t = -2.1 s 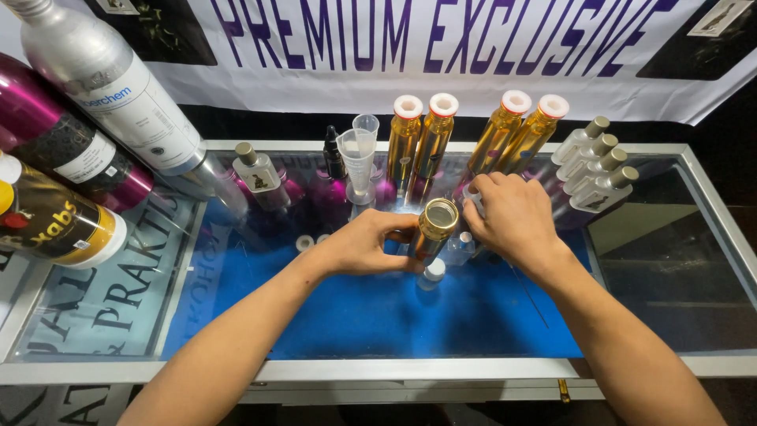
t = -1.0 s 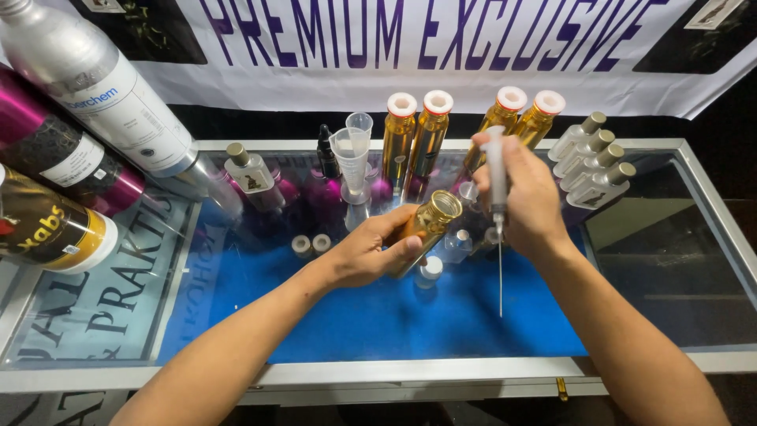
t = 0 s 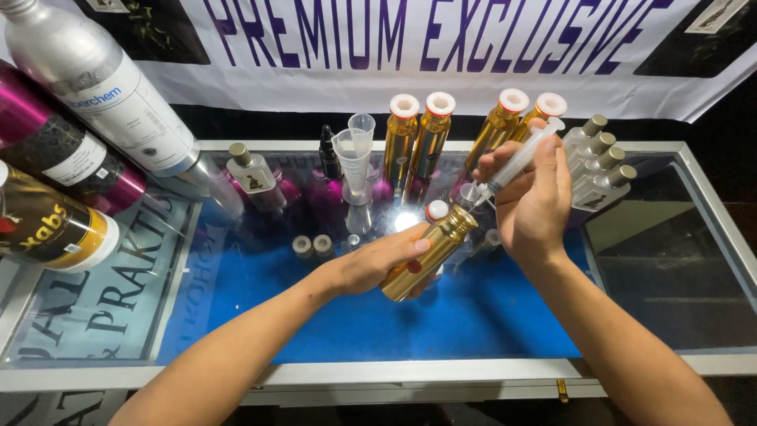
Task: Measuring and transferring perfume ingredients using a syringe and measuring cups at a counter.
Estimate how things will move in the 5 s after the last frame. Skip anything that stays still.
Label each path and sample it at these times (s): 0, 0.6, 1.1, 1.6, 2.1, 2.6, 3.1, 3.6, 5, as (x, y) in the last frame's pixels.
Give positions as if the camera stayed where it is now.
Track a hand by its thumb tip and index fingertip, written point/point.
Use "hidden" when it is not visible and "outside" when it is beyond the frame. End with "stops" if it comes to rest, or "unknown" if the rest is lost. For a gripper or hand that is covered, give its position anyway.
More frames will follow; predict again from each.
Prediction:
gold metal bottle: (428, 253) (431, 255) (436, 259) (435, 257) (436, 260) (433, 253) (432, 251) (441, 244) (445, 249)
clear syringe with long needle: (518, 162) (490, 181) (506, 176) (510, 181) (520, 176) (515, 175) (553, 163) (549, 157) (544, 157)
left hand: (432, 240)/(448, 260) (435, 235)/(447, 265) (441, 241)/(455, 259) (440, 243)/(454, 260) (440, 248)/(454, 263) (434, 239)/(453, 250) (430, 246)/(451, 236) (436, 262)/(452, 222) (386, 227)/(371, 195)
right hand: (557, 141)/(531, 124) (518, 149)/(496, 140) (534, 140)/(508, 147) (530, 142)/(517, 146) (552, 139)/(511, 145) (541, 142)/(533, 127) (576, 138)/(583, 127) (576, 135)/(567, 133) (577, 130)/(540, 141)

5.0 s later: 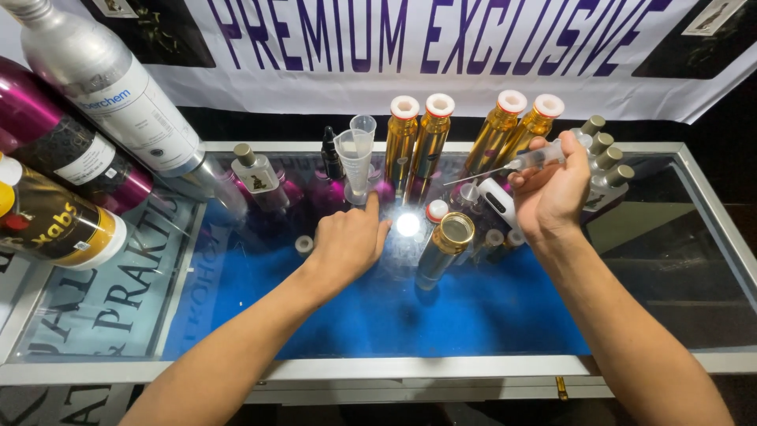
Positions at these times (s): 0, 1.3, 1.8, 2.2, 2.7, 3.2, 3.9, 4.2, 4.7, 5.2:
clear syringe with long needle: (541, 156) (538, 158) (541, 155) (537, 153) (533, 152) (516, 168) stops
small clear measuring cup: (364, 129) (363, 143) (387, 186) (389, 186) (389, 207) (392, 228) stops
large clear measuring cup: (356, 164) (310, 163) stops
left hand: (386, 226)/(371, 195) (384, 204)/(375, 176) (392, 222)/(389, 228) (404, 204)/(370, 168) (394, 192)/(412, 192) (393, 195)/(420, 201) (391, 191)/(418, 200) stops
right hand: (573, 129)/(537, 140) (567, 131)/(546, 136) (573, 130)/(541, 140) (575, 131)/(538, 140) (569, 135)/(556, 134) (571, 148)/(551, 148) (584, 147)/(552, 157) (580, 148)/(551, 156) (577, 149)/(553, 157) (572, 149)/(555, 155)

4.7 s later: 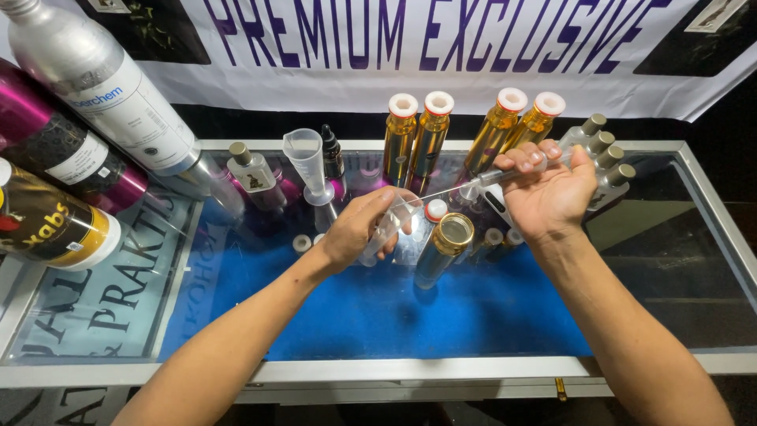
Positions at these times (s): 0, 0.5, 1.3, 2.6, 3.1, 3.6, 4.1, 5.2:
small clear measuring cup: (387, 226) (388, 224) (389, 225) (388, 226) (389, 226) (390, 224) (392, 191) (389, 181)
left hand: (390, 190)/(416, 199) (388, 189)/(416, 196) (390, 190)/(417, 199) (390, 192)/(417, 199) (391, 192)/(417, 199) (395, 195)/(416, 196) (385, 185)/(402, 161) (385, 211)/(379, 203)
right hand: (578, 147)/(554, 156) (573, 148)/(556, 154) (567, 146)/(552, 145) (562, 146)/(551, 140) (560, 146)/(550, 140) (567, 145)/(549, 140) (584, 146)/(558, 145) (589, 144)/(557, 144)

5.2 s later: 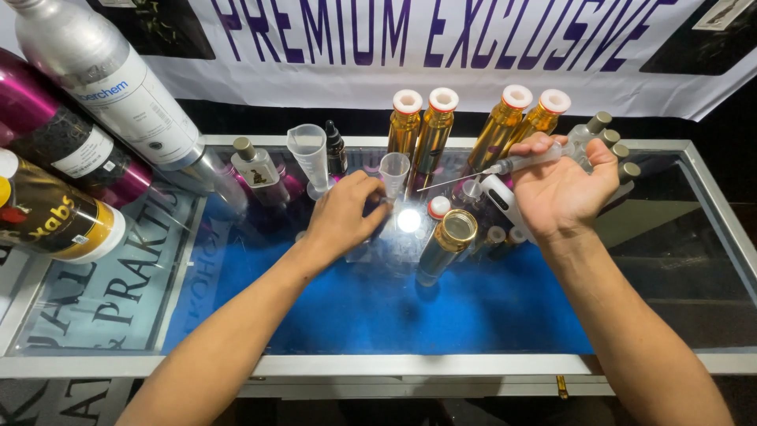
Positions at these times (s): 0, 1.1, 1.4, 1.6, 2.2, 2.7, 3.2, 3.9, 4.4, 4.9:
gold metal bottle: (447, 244) (435, 239) (410, 233) (407, 235) (407, 240) (408, 241) (411, 228) (434, 232) stops
clear syringe with long needle: (529, 160) (534, 158) (541, 154) (541, 156) (537, 159) (537, 161) (526, 171) (472, 217) stops
white and red bottle cap: (440, 206) (440, 206) (440, 206) (440, 206) (440, 206) (440, 206) (440, 206) hidden hidden (456, 196)
left hand: (388, 208)/(383, 200) (428, 261)/(439, 236) (404, 240)/(407, 241) (398, 235)/(406, 241) (404, 242)/(401, 248) (406, 242)/(403, 248) (407, 241)/(412, 230) (434, 247)/(446, 220) (433, 255)/(445, 210) (437, 257)/(449, 221)
right hand: (595, 143)/(562, 142) (604, 137)/(574, 143) (611, 134)/(582, 141) (608, 133)/(581, 139) (586, 135)/(573, 134) (580, 132)/(570, 138) (523, 129)/(527, 110) (469, 228)/(464, 203) (445, 222)/(428, 198) (450, 218)/(462, 202)

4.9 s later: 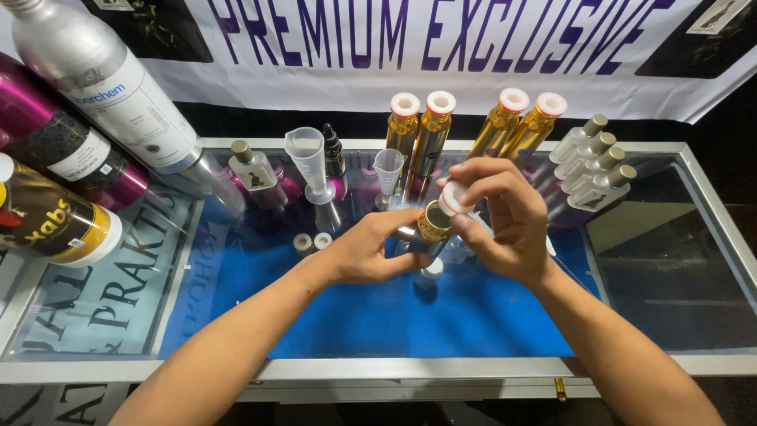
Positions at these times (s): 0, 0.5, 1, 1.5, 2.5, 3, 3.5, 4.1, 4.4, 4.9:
gold metal bottle: (431, 233) (430, 234) (432, 234) (433, 234) (431, 234) (436, 234) (473, 159) (460, 159) (464, 149) (465, 150)
white and red bottle cap: (455, 198) (444, 211) (443, 211) (442, 212) (440, 210) (444, 214) (495, 154) (482, 130) (478, 115) (480, 118)
left hand: (436, 258)/(448, 222) (434, 255)/(446, 229) (434, 254)/(447, 228) (434, 253)/(446, 227) (431, 251)/(437, 235) (430, 253)/(433, 234) (420, 240)/(405, 241) (413, 243)/(391, 248) (411, 243)/(389, 248) (386, 216)/(363, 214)
right hand: (449, 219)/(461, 203) (433, 228)/(442, 216) (438, 233)/(452, 169) (470, 223)/(443, 181) (442, 224)/(431, 187) (419, 253)/(411, 214) (464, 171)/(482, 134) (455, 163)/(487, 129) (458, 159)/(491, 118) (445, 188)/(451, 188)

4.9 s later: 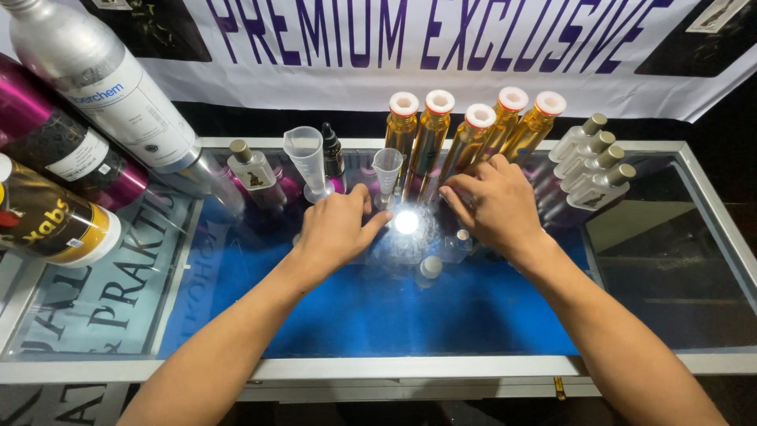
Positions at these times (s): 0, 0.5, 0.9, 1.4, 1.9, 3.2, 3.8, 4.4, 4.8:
gold metal bottle: (465, 148) (465, 133) (473, 125) stops
white and red bottle cap: (480, 116) (476, 98) stops
small clear measuring cup: (387, 173) (387, 173) (392, 179) (420, 201) (421, 203) (475, 143) (473, 146) stops
large clear measuring cup: (309, 161) (309, 161) (309, 161) (309, 161) (310, 160) (407, 196) stops
left hand: (386, 215)/(363, 213) (386, 210)/(371, 192) (388, 209)/(383, 193) (370, 218)/(339, 228) (330, 186)/(291, 180) (404, 222)/(399, 186) stops
right hand: (445, 187)/(451, 187) (441, 191)/(449, 171) (420, 206)/(420, 178) (410, 219)/(411, 193) (409, 219)/(427, 183) (474, 158)/(481, 125) (474, 156)/(473, 127) (472, 157)/(469, 129) (471, 158)/(468, 130)

